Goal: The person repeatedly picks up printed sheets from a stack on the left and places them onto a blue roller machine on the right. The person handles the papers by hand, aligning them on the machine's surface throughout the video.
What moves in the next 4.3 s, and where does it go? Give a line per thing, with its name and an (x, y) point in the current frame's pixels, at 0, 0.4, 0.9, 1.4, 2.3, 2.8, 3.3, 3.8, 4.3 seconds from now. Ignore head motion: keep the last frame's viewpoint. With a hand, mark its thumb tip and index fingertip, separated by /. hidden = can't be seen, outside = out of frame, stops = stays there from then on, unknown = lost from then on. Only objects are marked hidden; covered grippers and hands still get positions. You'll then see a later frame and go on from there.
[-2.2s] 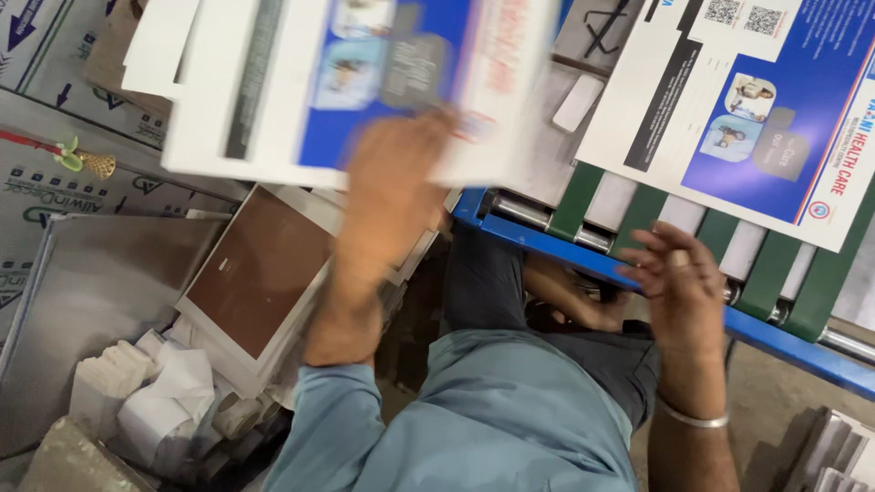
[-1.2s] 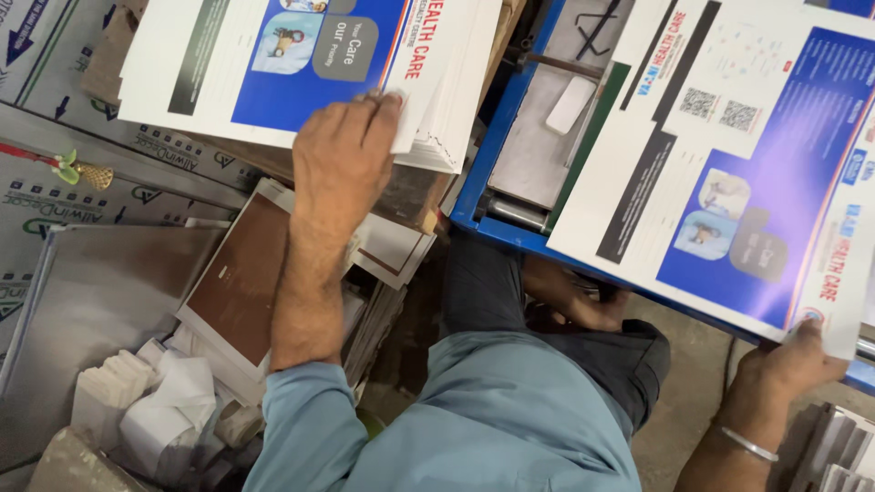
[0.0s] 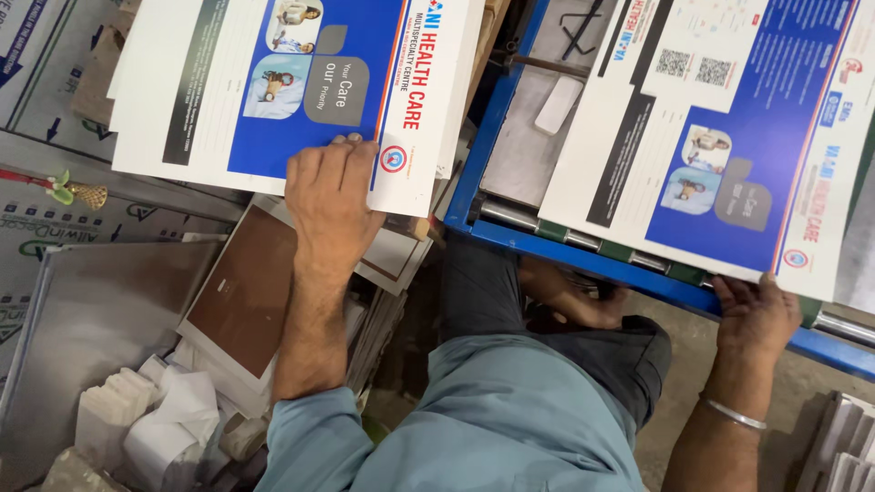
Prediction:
blue and white printed sheet: (731, 109) (764, 69) (764, 69) hidden hidden hidden hidden hidden hidden
blue and white printed sheet: (294, 61) (337, 61) (545, 99) (720, 147) (746, 181) outside stops
blue and white printed sheet: hidden hidden (250, 42) (295, 36) (301, 30) (308, 32) (327, 27) (359, 23) (516, 94)
left hand: (384, 167)/(373, 145) (394, 192)/(403, 140) (491, 256)/(480, 189) (375, 159)/(375, 129) (366, 162)/(372, 130) (364, 155)/(370, 131) (379, 170)/(373, 128) (383, 180)/(378, 136) (546, 258)/(565, 213)
right hand: (772, 274)/(763, 263) (678, 264)/(661, 244) (701, 238)/(707, 220) (812, 314)/(840, 306) (801, 309)/(810, 293) (764, 309)/(765, 301) (686, 343)/(675, 334) (684, 336)/(668, 324) (606, 277)/(587, 234)

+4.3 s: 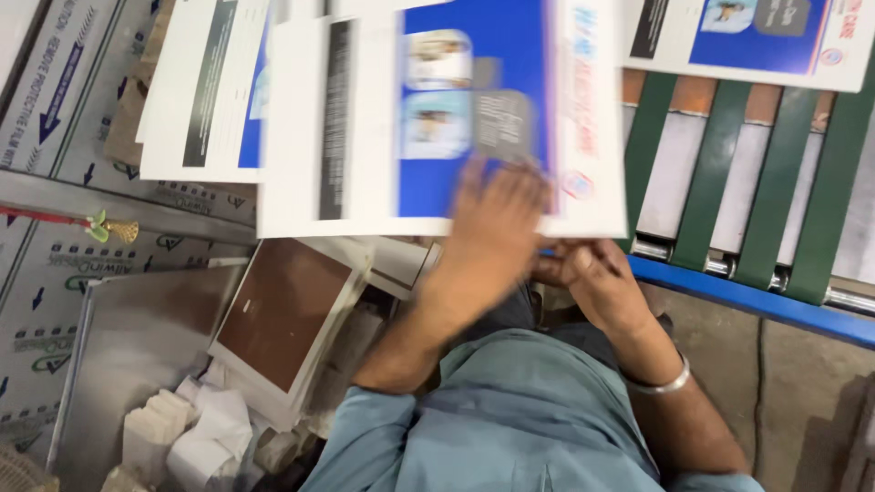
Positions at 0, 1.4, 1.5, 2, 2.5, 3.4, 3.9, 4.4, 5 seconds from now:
blue and white printed sheet: (444, 68) (727, 82) (729, 74) (835, 10) (835, 10) hidden hidden hidden hidden
blue and white printed sheet: (212, 68) (317, 22) (315, 26) (332, 56) (445, 46) (614, 131) (628, 92) (620, 40) (620, 40)
blue and white printed sheet: hidden hidden hidden hidden hidden (232, 84) (243, 75) (229, 84) (203, 86)
left hand: (526, 232)/(538, 187) (374, 204)/(367, 160) (370, 210)/(358, 168) (386, 194)/(372, 152) (471, 264)/(486, 200) (313, 190)/(304, 166) (317, 187)/(310, 169) (312, 213)/(308, 172) (222, 150)/(220, 124)
right hand: (585, 244)/(566, 208) (774, 217)/(798, 202) (766, 217)/(768, 211) (661, 261)/(653, 251) (485, 220)/(481, 203) (723, 308)/(746, 289) (742, 250)/(759, 239) (730, 253)/(721, 245) (601, 217)/(589, 200)

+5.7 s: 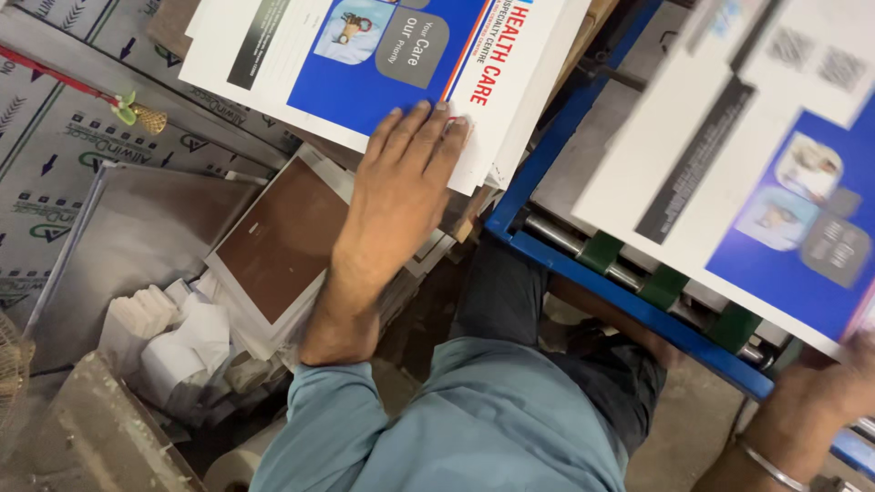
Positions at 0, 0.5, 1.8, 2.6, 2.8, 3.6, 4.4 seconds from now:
blue and white printed sheet: (779, 130) (784, 219) (696, 147) hidden hidden hidden hidden
blue and white printed sheet: (369, 41) (382, 31) (416, 62) (742, 184) (781, 193) (792, 190) (832, 128)
blue and white printed sheet: hidden hidden hidden (368, 61) (361, 52) (403, 13) (396, 2)
left hand: (447, 179)/(464, 118) (420, 165)/(452, 122) (489, 198)/(509, 149) (454, 169)/(457, 121) (435, 179)/(452, 141) (447, 170)/(443, 143) (389, 176)/(409, 120)
right hand: (849, 330)/outside (808, 409)/(846, 392) (719, 305)/(700, 274) (839, 344)/(850, 319) (865, 383)/outside (837, 364)/(872, 348) (762, 311)/(752, 296)

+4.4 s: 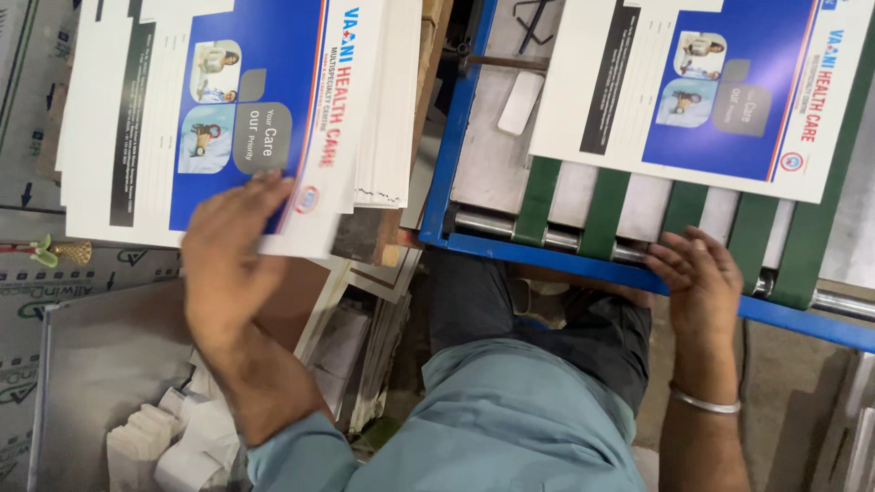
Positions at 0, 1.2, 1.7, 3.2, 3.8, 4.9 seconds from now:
blue and white printed sheet: (219, 75) (705, 109) (679, 143) (724, 22) hidden hidden
blue and white printed sheet: hidden (219, 85) (225, 80) (388, 119) (682, 111) (680, 86)
blue and white printed sheet: hidden hidden hidden (139, 94) (211, 91) (221, 83)
left hand: (282, 234)/(280, 176) (334, 210)/(327, 177) (324, 201)/(317, 176) (494, 309)/(477, 235) (339, 200)/(332, 170) (331, 193)/(316, 174)
right hand: (700, 239)/(690, 227) (802, 274)/(821, 252) (759, 308)/(781, 288) (611, 215)/(615, 181) (796, 260)/(815, 241) (770, 237)/(770, 222)

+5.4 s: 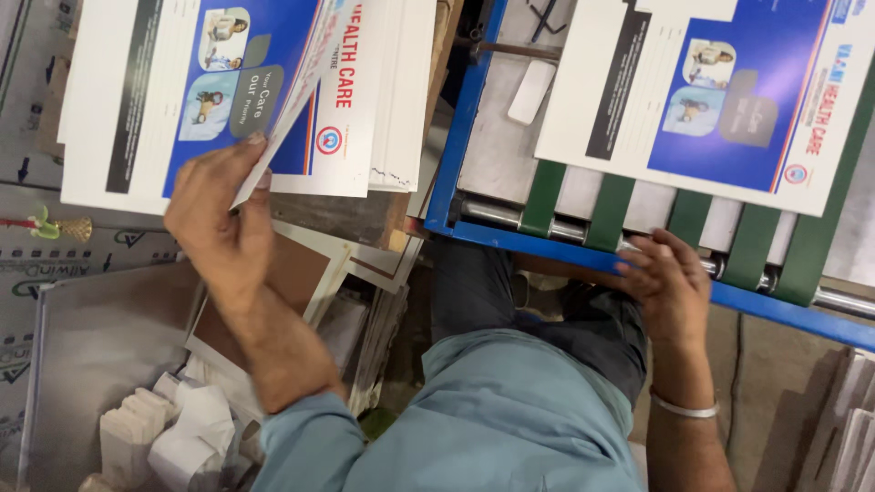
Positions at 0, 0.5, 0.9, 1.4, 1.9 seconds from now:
blue and white printed sheet: (212, 61) (455, 84) (695, 86) (681, 162) (687, 132)
blue and white printed sheet: (321, 109) (321, 109) (219, 59) (243, 58) (241, 64)
left hand: (274, 178)/(261, 137) (505, 291)/(495, 219) (339, 190)/(332, 138) (338, 179)/(339, 155) (339, 181)/(341, 157)
right hand: (666, 245)/(656, 229) (614, 224)/(622, 186) (795, 234)/(822, 214) (757, 329)/(781, 306) (774, 279)/(791, 262)

